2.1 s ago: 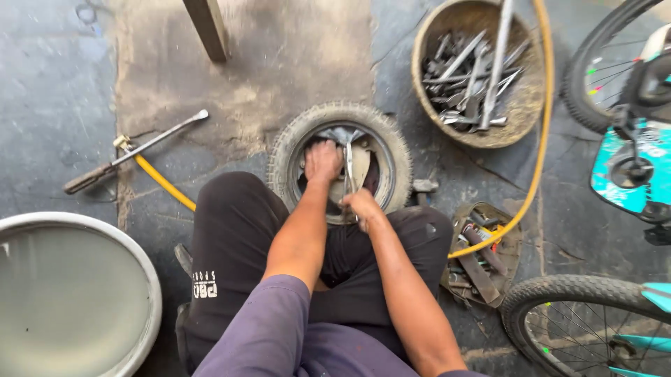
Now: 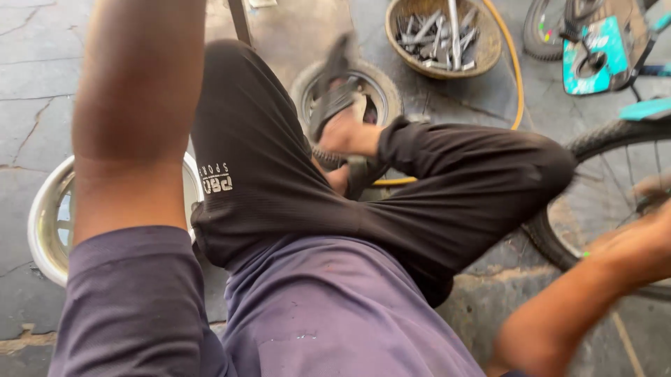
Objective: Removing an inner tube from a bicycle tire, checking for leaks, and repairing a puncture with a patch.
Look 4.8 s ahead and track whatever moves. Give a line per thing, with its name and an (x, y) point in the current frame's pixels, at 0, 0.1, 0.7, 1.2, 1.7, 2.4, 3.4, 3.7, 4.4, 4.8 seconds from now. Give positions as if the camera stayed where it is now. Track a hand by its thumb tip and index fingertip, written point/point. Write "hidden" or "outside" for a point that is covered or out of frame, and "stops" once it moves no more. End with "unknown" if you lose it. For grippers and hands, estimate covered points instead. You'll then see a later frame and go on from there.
small wheel with dusty black tire: (346, 110) (346, 110) (346, 110) (346, 110) (346, 110) (346, 110) (346, 110) (346, 110) (346, 110) (326, 89)
gray rubber inner tube: hidden hidden (326, 57) (320, 72) (318, 84) (319, 91) (311, 92) (317, 84) (325, 90) (326, 90)

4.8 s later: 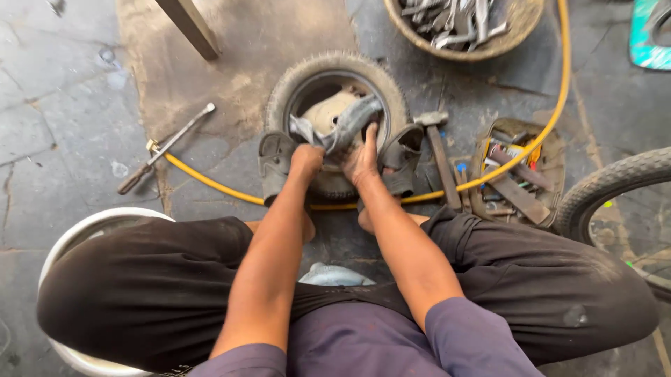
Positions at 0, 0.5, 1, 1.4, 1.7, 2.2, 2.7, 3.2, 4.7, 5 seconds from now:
small wheel with dusty black tire: (335, 124) (337, 134) (357, 140) (349, 148) (345, 135) (350, 152) (366, 161) (370, 170) (263, 139) (212, 123)
gray rubber inner tube: (335, 131) (335, 144) (352, 141) (350, 142) (341, 140) (348, 156) (360, 183) (365, 194) (282, 148) (265, 144)
left hand: (320, 149)/(318, 160) (324, 157)/(323, 168) (336, 153)/(335, 160) (334, 151)/(334, 159) (291, 118)/(276, 118) (263, 121)/(252, 117) (287, 118)/(278, 103) (326, 99)/(306, 73) (257, 113)/(220, 49) (205, 92)/(138, 60)
right hand: (377, 123)/(340, 127) (365, 115)/(352, 113) (382, 126)/(374, 122) (392, 118)/(377, 117) (375, 115)/(370, 110) (386, 138)/(381, 130) (400, 166)/(389, 158) (387, 169)/(376, 158) (276, 100)/(278, 98) (224, 87)/(231, 81)

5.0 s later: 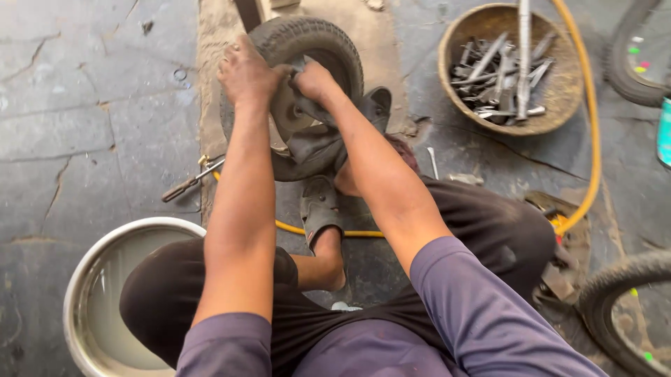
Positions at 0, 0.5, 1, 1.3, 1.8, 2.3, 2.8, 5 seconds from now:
small wheel with dusty black tire: (294, 99) (290, 97) (294, 95) (288, 101) (282, 94) (280, 96) (290, 104) hidden
gray rubber inner tube: (315, 136) (321, 135) (331, 134) (328, 140) (325, 146) (328, 175) (322, 168) (392, 150)
left hand: (288, 74)/(241, 37) (274, 58)/(233, 40) (277, 63)/(233, 42) (271, 71)/(228, 47) (267, 50)/(229, 43) (261, 51)/(226, 46) (286, 66)/(242, 48) unknown
right hand: (291, 78)/(297, 75) (331, 128)/(339, 119) (349, 126)/(351, 119) (314, 75)/(342, 58) (312, 66)/(311, 71) (358, 140)/(359, 134) (353, 143)/(362, 121) (346, 211)/(358, 192)

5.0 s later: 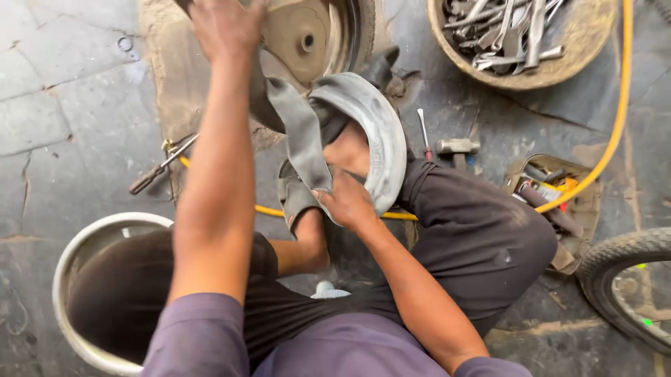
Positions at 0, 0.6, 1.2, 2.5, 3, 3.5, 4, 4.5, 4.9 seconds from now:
small wheel with dusty black tire: hidden (348, 38) (363, 44) hidden (298, 58) (278, 59) (270, 65) (258, 67) (266, 55)
gray rubber inner tube: (341, 141) (361, 153) outside stops
red-handled flat screwdriver: (425, 138) (425, 138) (425, 138) (425, 138) (425, 148) (367, 89) (307, 97) (298, 92) (301, 91)
right hand: (313, 191)/(328, 168) (337, 168)/(344, 153) (464, 219)/(459, 208) (433, 124)/(441, 123) (421, 160)/(426, 158) (379, 113)/(382, 92) (301, 103)/(309, 93) (296, 98)/(302, 82) (299, 99)/(304, 83)

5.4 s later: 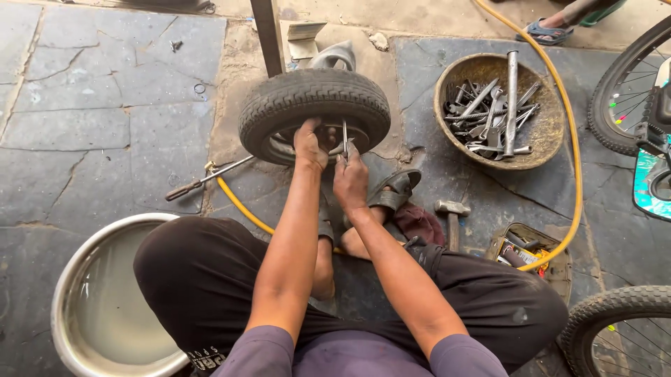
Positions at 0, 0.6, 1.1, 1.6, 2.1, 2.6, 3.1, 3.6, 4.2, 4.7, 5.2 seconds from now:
small wheel with dusty black tire: (315, 115) (316, 110) (319, 112) (313, 105) (310, 99) (310, 100) (313, 99) (318, 108) (325, 111) stops
red-handled flat screwdriver: (345, 145) (348, 145) (361, 139) (343, 133) (333, 122) (332, 124) (336, 122) (337, 136) (343, 136) (351, 133) (353, 136)
left hand: (316, 117)/(320, 117) (323, 115)/(326, 118) (323, 112)/(327, 116) (315, 105)/(323, 108) (311, 97)/(316, 100) (314, 97)/(316, 101) (315, 104)/(321, 101) (334, 60)/(314, 62) (304, 71)/(297, 69) (305, 103)/(318, 107) (314, 101)/(324, 105)
right hand: (339, 154)/(344, 141) (343, 154)/(350, 141) (361, 156)/(365, 139) (331, 149)/(338, 143) (325, 140)/(339, 118) (326, 142)/(336, 120) (331, 142)/(343, 119) (327, 154)/(340, 134) (334, 153)/(345, 137) (343, 154)/(353, 137) (343, 158)/(354, 140)

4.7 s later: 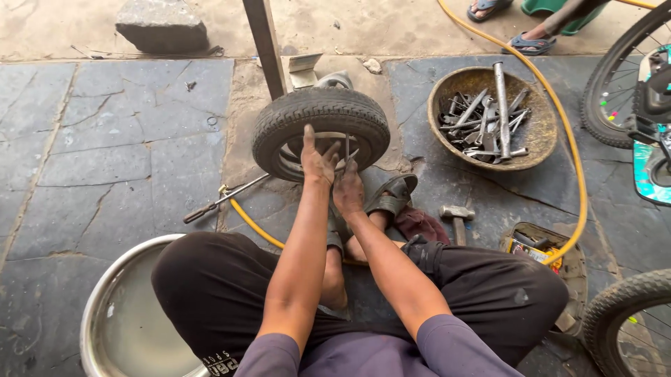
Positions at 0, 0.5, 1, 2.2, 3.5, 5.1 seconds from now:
small wheel with dusty black tire: (321, 134) (323, 133) (322, 133) (330, 135) (340, 115) (312, 113)
gray rubber inner tube: (334, 81) (334, 81) (334, 81) (334, 81) (382, 160) (395, 206)
red-handled flat screwdriver: (347, 154) (349, 157) (346, 167) (405, 223) hidden hidden
left hand: (303, 129)/(315, 133) (311, 127)/(321, 130) (300, 126)/(319, 131) (301, 125)/(317, 121) (347, 101)/(307, 69) (404, 105)/(389, 90)
right hand: (341, 174)/(349, 158) (341, 178)/(350, 161) (338, 188)/(350, 173) (394, 142)/(402, 133) (342, 132)/(353, 124) (448, 209)/(459, 197)

